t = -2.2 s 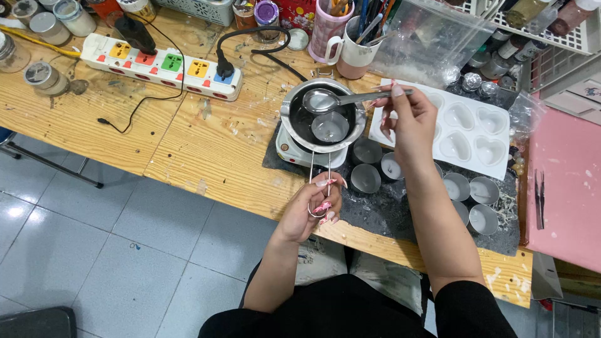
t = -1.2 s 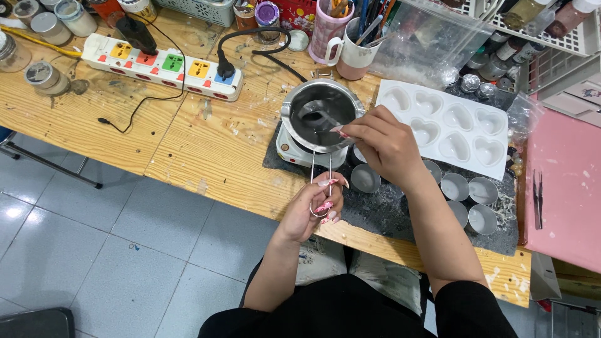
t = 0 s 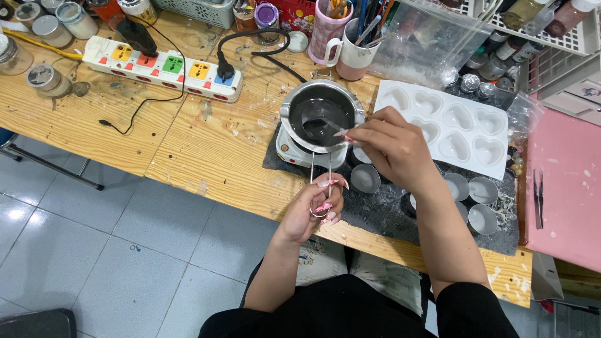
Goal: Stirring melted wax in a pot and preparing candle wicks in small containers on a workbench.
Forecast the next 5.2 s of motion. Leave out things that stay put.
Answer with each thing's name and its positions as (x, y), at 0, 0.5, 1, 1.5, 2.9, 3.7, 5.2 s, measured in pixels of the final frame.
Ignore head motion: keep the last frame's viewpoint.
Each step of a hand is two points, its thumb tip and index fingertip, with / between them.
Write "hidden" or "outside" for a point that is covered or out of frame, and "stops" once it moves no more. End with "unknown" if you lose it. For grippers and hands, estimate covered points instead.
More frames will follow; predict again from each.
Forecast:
metal spoon: (332, 127) (344, 126) (335, 136) (338, 116) (344, 121) (350, 114) (354, 112)
right hand: (357, 145)/(351, 134) (366, 141)/(354, 131) (357, 146)/(350, 136) (355, 134)/(349, 126) (368, 131)/(366, 126) (374, 113)/(370, 111) (392, 105)/(383, 107)

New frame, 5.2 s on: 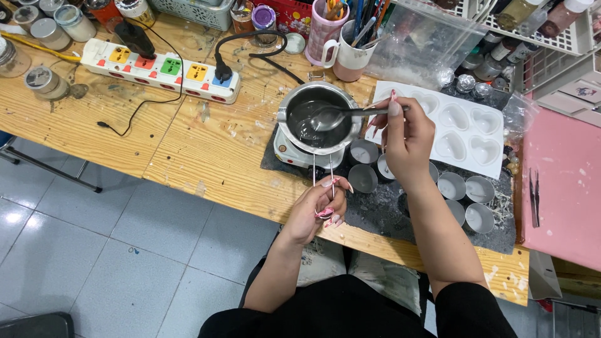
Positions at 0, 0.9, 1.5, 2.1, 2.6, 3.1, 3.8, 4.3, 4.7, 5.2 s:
metal spoon: (353, 113) (346, 117) (346, 121) (353, 112) (347, 118) (344, 134) (339, 139) (347, 121) (348, 120) (348, 115)
right hand: (391, 106)/(382, 108) (382, 105)/(369, 108) (364, 118)/(359, 115) (390, 106)/(378, 108) (375, 111)/(365, 112) (362, 133)/(357, 128) (354, 141)/(350, 133) (364, 117)/(359, 113) (383, 102)/(369, 107) (384, 111)/(374, 112)

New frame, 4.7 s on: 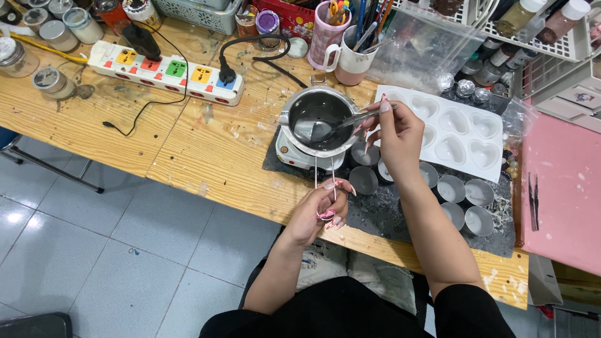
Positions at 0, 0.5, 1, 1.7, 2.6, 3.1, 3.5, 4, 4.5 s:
metal spoon: (349, 121) (349, 116) (347, 120) (344, 126) (352, 126) (332, 123) (341, 139) (326, 123) (345, 125)
aluminium tealight cup: (308, 131) (312, 133) (320, 127) (321, 129) (315, 134) (318, 125) (314, 123) (309, 122) (327, 125)
right hand: (384, 104)/(370, 109) (385, 113)/(375, 113) (368, 118)/(361, 116) (362, 126)/(358, 122) (386, 115)/(374, 120) (352, 141)/(347, 132) (359, 143)/(356, 136) (352, 139)/(345, 132) (362, 135)/(359, 126)

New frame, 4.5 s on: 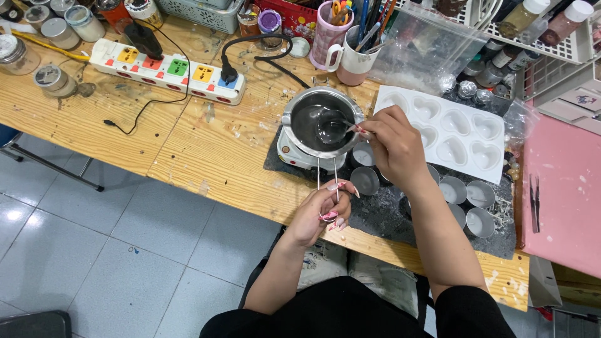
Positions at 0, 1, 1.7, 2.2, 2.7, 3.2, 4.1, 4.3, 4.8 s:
metal spoon: (347, 125) (343, 121) (358, 119) (354, 123) (350, 127) (351, 123) (360, 114) stops
aluminium tealight cup: (330, 124) (328, 126) (331, 130) (326, 131) (311, 136) (319, 130) (322, 138) stops
right hand: (364, 134)/(362, 125) (360, 136)/(356, 129) (397, 102)/(384, 107) (376, 116)/(368, 116) (385, 107)/(370, 115) (400, 100)/(383, 108) (392, 117)/(389, 116) (385, 117)/(381, 118) (377, 115)/(373, 109)

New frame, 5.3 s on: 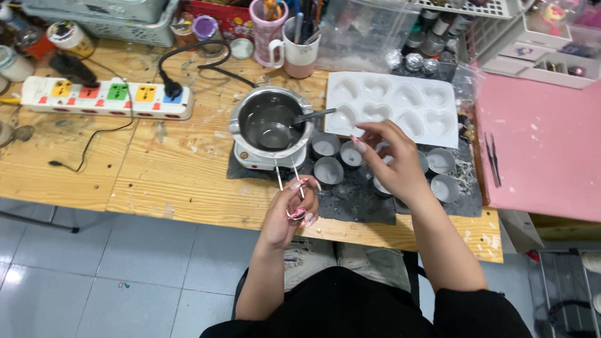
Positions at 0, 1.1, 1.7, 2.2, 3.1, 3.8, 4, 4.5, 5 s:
black tweezers: (493, 160) (447, 132) (329, 113) (287, 126) (295, 150) (295, 157) (294, 157) (295, 157) (312, 141)
left hand: (298, 183)/(315, 187) (300, 186)/(317, 190) (302, 190)/(320, 196) (304, 193)/(322, 198) (301, 190)/(319, 193) (301, 189)/(319, 191) (302, 189)/(319, 190) (301, 189)/(319, 190) (302, 190)/(322, 195)
right hand: (358, 146)/(356, 128) (457, 152)/(458, 145) (327, 113)/(323, 112) (293, 122)/(293, 110) (321, 167)/(309, 173) (327, 178)/(320, 186) (327, 176)/(320, 185) (327, 175)/(320, 187) (333, 155)/(322, 155)

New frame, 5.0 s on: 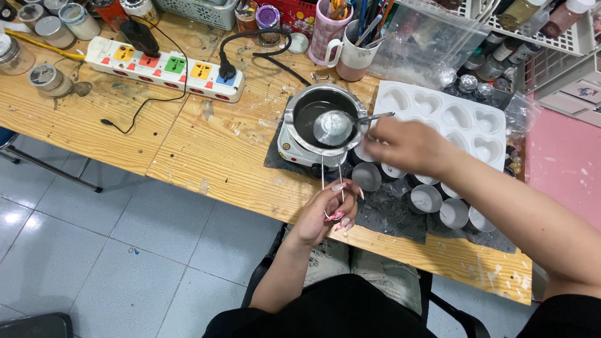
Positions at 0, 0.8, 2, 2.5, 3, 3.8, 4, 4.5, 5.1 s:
black tweezers: (364, 136) (468, 97) (394, 192) (463, 150) (351, 128) (544, 186) (564, 198) (551, 199) (551, 199)
aluminium tealight cup: (333, 128) (409, 98) hidden (398, 190) stops
aluminium tealight cup: (366, 177) (366, 177) (366, 177) (377, 155) (331, 119) (321, 114) stops
right hand: (375, 155)/(366, 153) (458, 98)/(474, 86) (383, 199)/(376, 185) (444, 146)/(458, 140) (344, 133)/(346, 118) (509, 183)/(517, 177) (545, 207)/(555, 204) (541, 200)/(564, 198) (373, 118)/(364, 117)

